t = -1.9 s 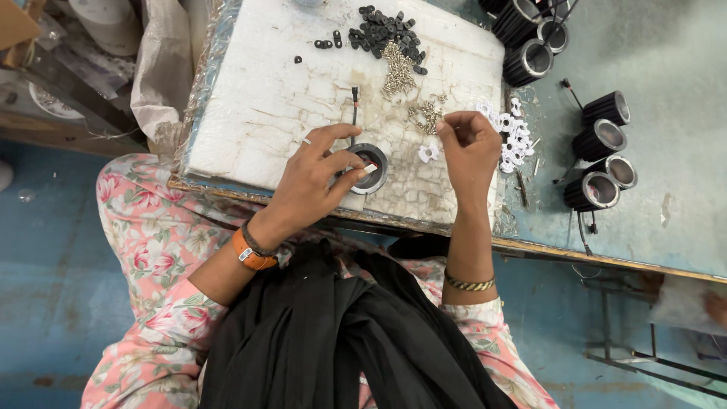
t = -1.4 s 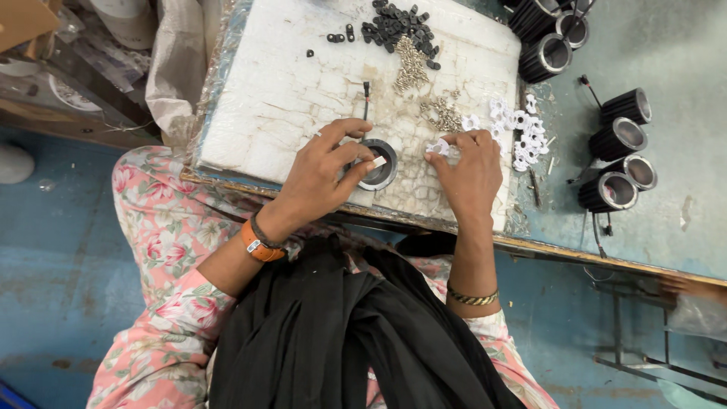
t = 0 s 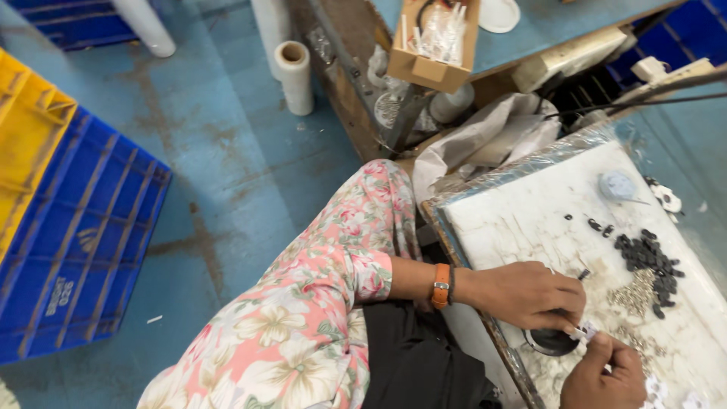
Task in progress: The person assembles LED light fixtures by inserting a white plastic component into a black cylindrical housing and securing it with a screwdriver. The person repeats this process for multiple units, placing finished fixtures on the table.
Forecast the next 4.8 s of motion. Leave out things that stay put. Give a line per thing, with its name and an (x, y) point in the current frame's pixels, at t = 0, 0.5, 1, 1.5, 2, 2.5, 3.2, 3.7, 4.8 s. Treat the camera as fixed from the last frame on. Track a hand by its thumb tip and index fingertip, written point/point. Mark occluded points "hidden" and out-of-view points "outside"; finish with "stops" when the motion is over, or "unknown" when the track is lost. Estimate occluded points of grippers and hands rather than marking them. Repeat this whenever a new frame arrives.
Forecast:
black cylindrical light housing with wire: (553, 334) (570, 333) (585, 334) (590, 331) (585, 330) (576, 334) (562, 315) (555, 294) (561, 291)
white plastic LED holder: (585, 333) (596, 328) (618, 330) (628, 330) (620, 325) (612, 338) (613, 339) (602, 277) (611, 266)
thin paste applicator stick: (632, 200) (632, 200) (632, 200) (632, 200) (632, 200) (632, 200) (632, 200) (632, 200) (648, 184)
left hand: (565, 333)/(564, 320) (579, 325)/(577, 315) (602, 326)/(594, 317) (612, 324)/(600, 314) (607, 323)/(601, 319) (582, 328)/(603, 326) (591, 324)/(589, 326) (589, 274)/(581, 279) (594, 264)/(581, 266)
right hand: (601, 337)/(592, 344) (609, 331)/(609, 338) (628, 325)/(624, 334) (602, 329)/(616, 322) (604, 330)/(611, 316) (609, 337)/(606, 329) (614, 340)/(607, 339) (668, 265)/(686, 253) (675, 186)/(678, 191)

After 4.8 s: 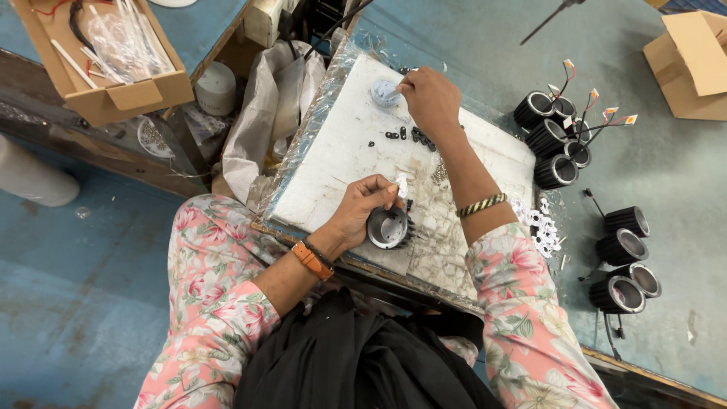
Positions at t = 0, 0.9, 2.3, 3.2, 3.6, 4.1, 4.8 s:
thin paste applicator stick: (393, 91) (397, 95) (396, 104) (415, 185) (411, 193) (417, 198) (435, 190)
right hand: (400, 87)/(405, 88) (406, 92)/(410, 95) (403, 98)/(403, 105) (427, 195)/(426, 185) (417, 203)/(420, 193) (422, 209)/(424, 200) (449, 195)/(448, 192)

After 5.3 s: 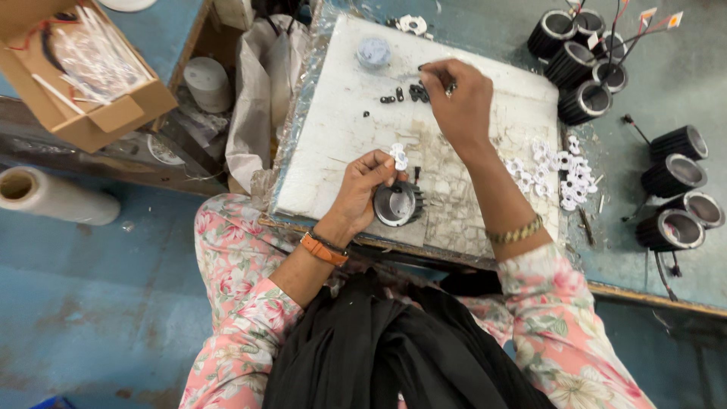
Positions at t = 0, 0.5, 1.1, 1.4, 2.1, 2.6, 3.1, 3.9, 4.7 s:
black cylindrical light housing with wire: (398, 203) (398, 203) (403, 207) (407, 206) (409, 208) (402, 209) (368, 216) (368, 214) (361, 217)
white plastic LED holder: (399, 157) (395, 150) (410, 159) (418, 162) (423, 190) (421, 197) (390, 204) (367, 214) (358, 217)
thin paste applicator stick: (412, 70) (378, 51) hidden hidden hidden hidden hidden hidden hidden
left hand: (393, 163)/(389, 170) (389, 156)/(386, 164) (403, 168)/(403, 171) (412, 172)/(413, 172) (411, 195)/(411, 187) (410, 199)/(409, 189) (375, 204)/(377, 197) (360, 202)/(359, 195) (356, 200)/(350, 193)
right hand: (425, 74)/(426, 70) (387, 58)/(382, 43) (390, 237)/(429, 188) (385, 227)/(437, 177) (386, 238)/(458, 166) (381, 239)/(457, 163) (352, 242)/(414, 154) (348, 233)/(406, 171) (350, 241)/(375, 209)

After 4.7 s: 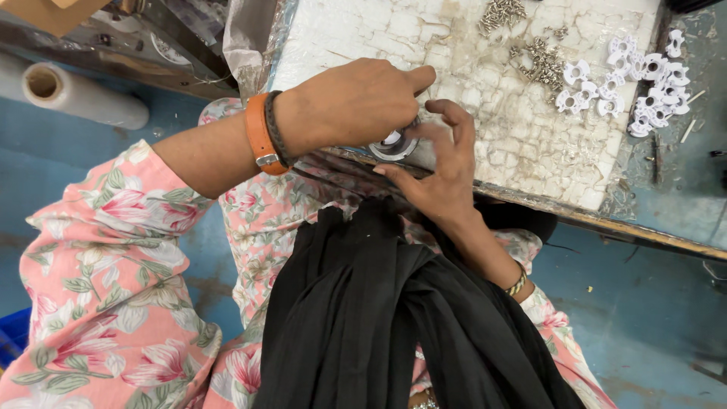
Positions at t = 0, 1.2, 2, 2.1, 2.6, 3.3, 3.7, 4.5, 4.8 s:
black cylindrical light housing with wire: (393, 140) (402, 127) (399, 129) (398, 128) (394, 135) (393, 135) (392, 131) (384, 128) (388, 133)
white plastic LED holder: (391, 139) hidden (389, 132) (390, 129) (388, 131) (388, 129) (386, 127) stops
left hand: (389, 118)/(384, 108) (367, 142)/(377, 133) (367, 170)/(381, 150) (366, 171)/(378, 150) (367, 169)/(376, 148) (375, 168)/(378, 143) (382, 169)/(383, 146) (369, 162)/(377, 138) (369, 160)/(373, 144)
right hand: (378, 168)/(413, 130) (388, 165)/(397, 140) (394, 169)/(397, 141) (395, 168)/(397, 141) (386, 166)/(417, 111) (387, 165)/(418, 113) (395, 163)/(399, 120) (397, 163)/(388, 117) (387, 159)/(408, 119)

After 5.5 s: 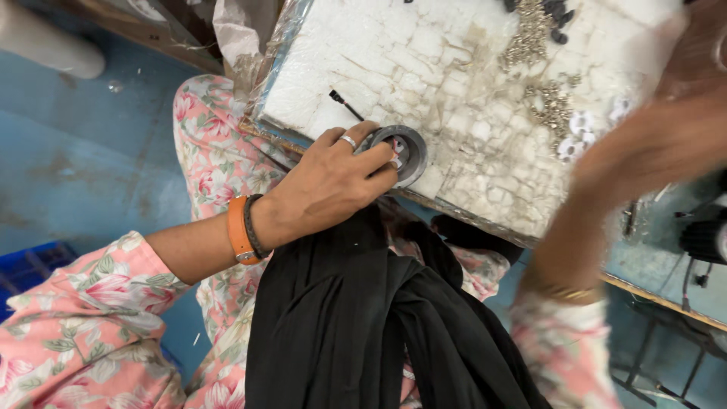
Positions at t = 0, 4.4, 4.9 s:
black cylindrical light housing with wire: (396, 156) (428, 131) (429, 131)
white plastic LED holder: (395, 151) (423, 131) (424, 132)
left hand: (374, 180)/(379, 171) (407, 173)/(409, 150) (407, 172)/(410, 152)

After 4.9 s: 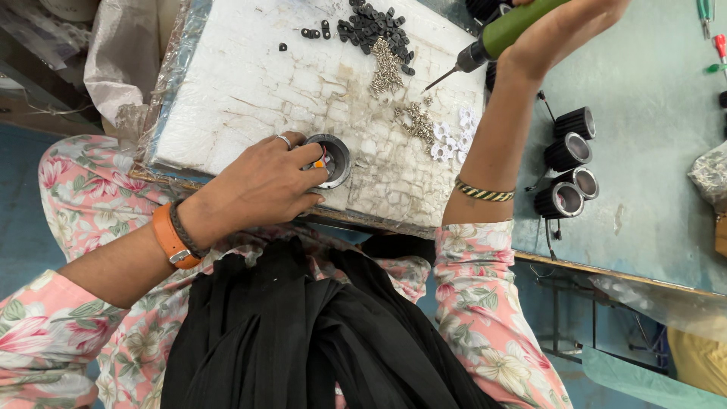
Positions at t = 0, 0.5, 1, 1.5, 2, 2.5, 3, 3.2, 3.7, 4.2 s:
green electric screwdriver: hidden (506, 29) (537, 39) (478, 108) (475, 108) (472, 108) (480, 87) (453, 86) (421, 87) (511, 58)
left hand: (313, 200)/(312, 181) (318, 198)/(313, 177) (319, 197)/(314, 174) (330, 194)/(307, 177) (331, 188)/(310, 175) (330, 184)/(309, 175) (319, 189)/(311, 175) stops

